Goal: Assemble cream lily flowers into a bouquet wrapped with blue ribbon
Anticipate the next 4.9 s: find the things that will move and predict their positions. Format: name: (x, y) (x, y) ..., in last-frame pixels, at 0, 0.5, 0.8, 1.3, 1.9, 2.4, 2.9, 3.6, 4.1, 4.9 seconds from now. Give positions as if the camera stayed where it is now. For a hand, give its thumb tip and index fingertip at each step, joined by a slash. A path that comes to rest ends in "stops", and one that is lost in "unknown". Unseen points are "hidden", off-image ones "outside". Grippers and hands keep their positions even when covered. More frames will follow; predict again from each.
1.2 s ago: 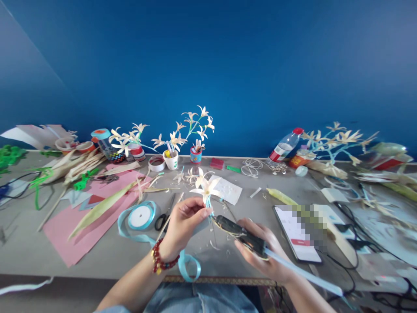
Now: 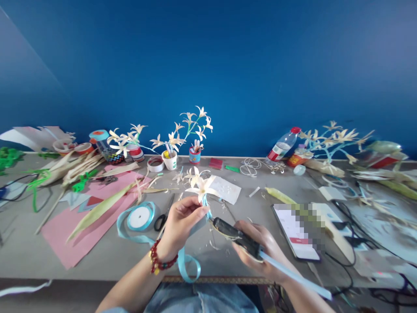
bunch of cream lily flowers: (202, 190) (195, 188) (193, 187) (202, 189) (204, 194) (208, 197) (211, 201) (209, 209) (205, 204) (204, 203)
light blue satin ribbon: (186, 263) (181, 255) (179, 255) (188, 265) (194, 249) (206, 243) (222, 248) (222, 256) (220, 251) (227, 251)
black hot glue gun: (238, 237) (240, 211) (238, 210) (245, 212) stops
left hand: (208, 208)/(204, 208) (202, 207)/(198, 207) (201, 206)/(198, 206) (210, 209)/(206, 207) (212, 213)/(209, 213) (214, 215)/(213, 216) (219, 221)/(216, 224) (215, 231)/(212, 233) (216, 228)/(212, 221) (210, 225)/(215, 222)
right hand: (238, 241)/(238, 244) (246, 217)/(245, 213) (248, 216)/(244, 206) (210, 224)/(202, 224) (221, 224)/(214, 231) (222, 222)/(224, 227) (223, 223)/(227, 225) (217, 237)/(215, 234) (220, 229)/(225, 230) (214, 230)/(220, 230)

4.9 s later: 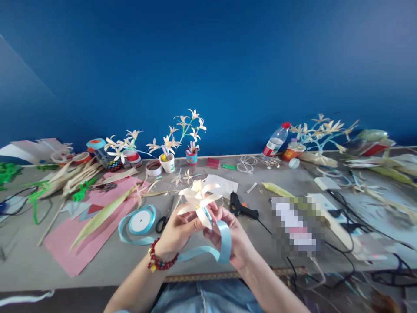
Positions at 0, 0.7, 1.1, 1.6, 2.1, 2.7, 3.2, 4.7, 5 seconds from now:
bunch of cream lily flowers: (201, 200) (196, 202) (190, 198) (191, 202) (194, 201) (190, 201) (189, 201) (195, 195) (188, 210)
light blue satin ribbon: (224, 243) (223, 240) (214, 237) (216, 237) (220, 237) (215, 237) (214, 237) (217, 237) (213, 239)
left hand: (207, 220)/(212, 217) (207, 219)/(211, 221) (207, 215)/(209, 209) (206, 217)/(212, 217) (205, 215)/(211, 218) (204, 213)/(207, 211) (204, 213)/(204, 207) (207, 214)/(206, 215) (207, 214)/(206, 210)
right hand: (211, 224)/(218, 225) (209, 223)/(213, 221) (214, 216)/(212, 217) (217, 220)/(219, 225) (215, 217)/(217, 216) (215, 218)/(215, 220) (216, 218)/(211, 220) (215, 219)/(217, 220) (217, 219)/(215, 224)

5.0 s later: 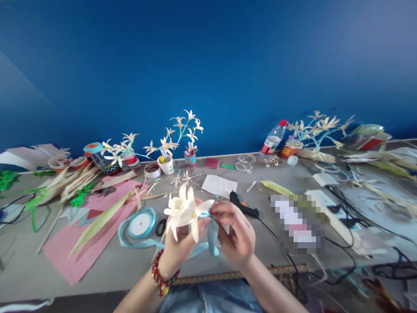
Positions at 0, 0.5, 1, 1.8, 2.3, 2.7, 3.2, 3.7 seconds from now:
bunch of cream lily flowers: (187, 211) (178, 211) (176, 210) (184, 217) (187, 212) (189, 198) (189, 195) (193, 189)
light blue satin ribbon: (212, 240) (208, 241) (208, 241) (220, 244) (217, 244) (222, 244) (222, 242) (218, 237)
left hand: (206, 215)/(205, 211) (201, 214)/(205, 214) (200, 214)/(205, 215) (207, 224)/(215, 226) (207, 223)/(210, 222) (205, 220)/(209, 223) (206, 223)/(208, 223) (207, 216)/(207, 213)
right hand: (216, 219)/(214, 225) (222, 221)/(215, 227) (217, 228)/(211, 234) (224, 227)/(229, 234) (222, 226)/(219, 222) (219, 225)/(220, 227) (212, 225)/(215, 226) (219, 223)/(217, 226)

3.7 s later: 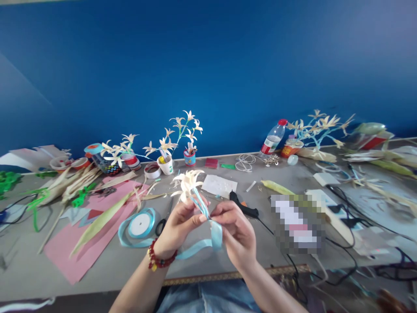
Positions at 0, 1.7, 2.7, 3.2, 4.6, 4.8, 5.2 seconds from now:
bunch of cream lily flowers: (191, 189) (191, 196) (194, 200) (188, 195) (182, 203) (178, 197) (195, 194)
light blue satin ribbon: (216, 237) (219, 236) (217, 234) (212, 233) (205, 235) (194, 235) (193, 251)
left hand: (204, 216)/(205, 213) (210, 223)/(209, 217) unknown
right hand: (216, 223)/(215, 226) (217, 222)/(222, 222) (211, 216)/(212, 218) (218, 220)/(212, 218) (238, 212)/(235, 214) (222, 213)/(220, 207) (203, 229)/(198, 222)

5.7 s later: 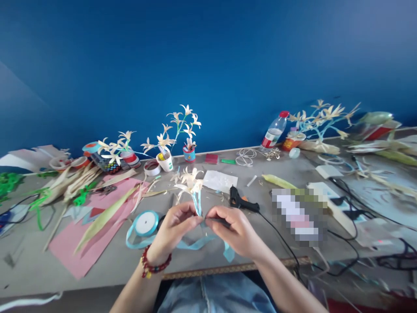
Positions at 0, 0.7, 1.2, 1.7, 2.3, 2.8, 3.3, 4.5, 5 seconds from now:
bunch of cream lily flowers: (193, 190) (188, 191) (189, 188) (192, 191) (186, 180) (189, 183) (196, 178) (189, 178) (192, 179)
light blue satin ribbon: (199, 243) (201, 243) (199, 243) (201, 221) (203, 239) (201, 257) (204, 247) (203, 241) (206, 248)
left hand: (201, 216)/(200, 221) (199, 215)/(195, 219) (198, 207)/(196, 210) (201, 203)/(200, 203) (198, 208)/(198, 209) (195, 210)/(196, 216) (200, 204)/(197, 202) (199, 203)/(199, 205) (199, 209)/(197, 212)
right hand: (209, 220)/(211, 229) (204, 218)/(206, 217) (205, 210)/(202, 207) (211, 206)/(206, 211) (207, 211)/(208, 221) (201, 216)/(201, 222) (208, 208)/(204, 212) (208, 208)/(205, 214) (203, 213)/(205, 212)

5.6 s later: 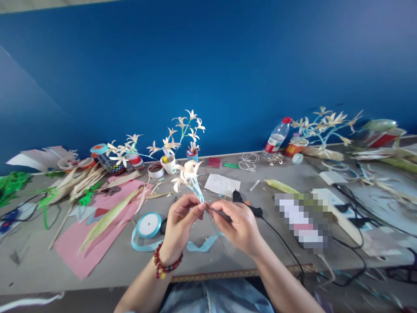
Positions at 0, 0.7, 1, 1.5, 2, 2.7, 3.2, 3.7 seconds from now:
bunch of cream lily flowers: (191, 180) (194, 182) (195, 181) (200, 182) (196, 184) (198, 181) (193, 183) (191, 180)
light blue satin ribbon: (206, 245) (212, 255) (207, 252) stops
left hand: (203, 204)/(201, 208) (204, 209)/(204, 211) (205, 207)/(203, 209) (206, 209)/(202, 215) (206, 214)/(206, 217) (208, 207)/(205, 213) (202, 210)/(203, 216) (202, 203)/(199, 210)
right hand: (212, 211)/(209, 215) (211, 211)/(214, 218) (213, 213)/(211, 219) (215, 213)/(214, 220) (209, 220)/(213, 223) (211, 215)/(211, 224) (209, 214)/(212, 223) (211, 214)/(211, 219)

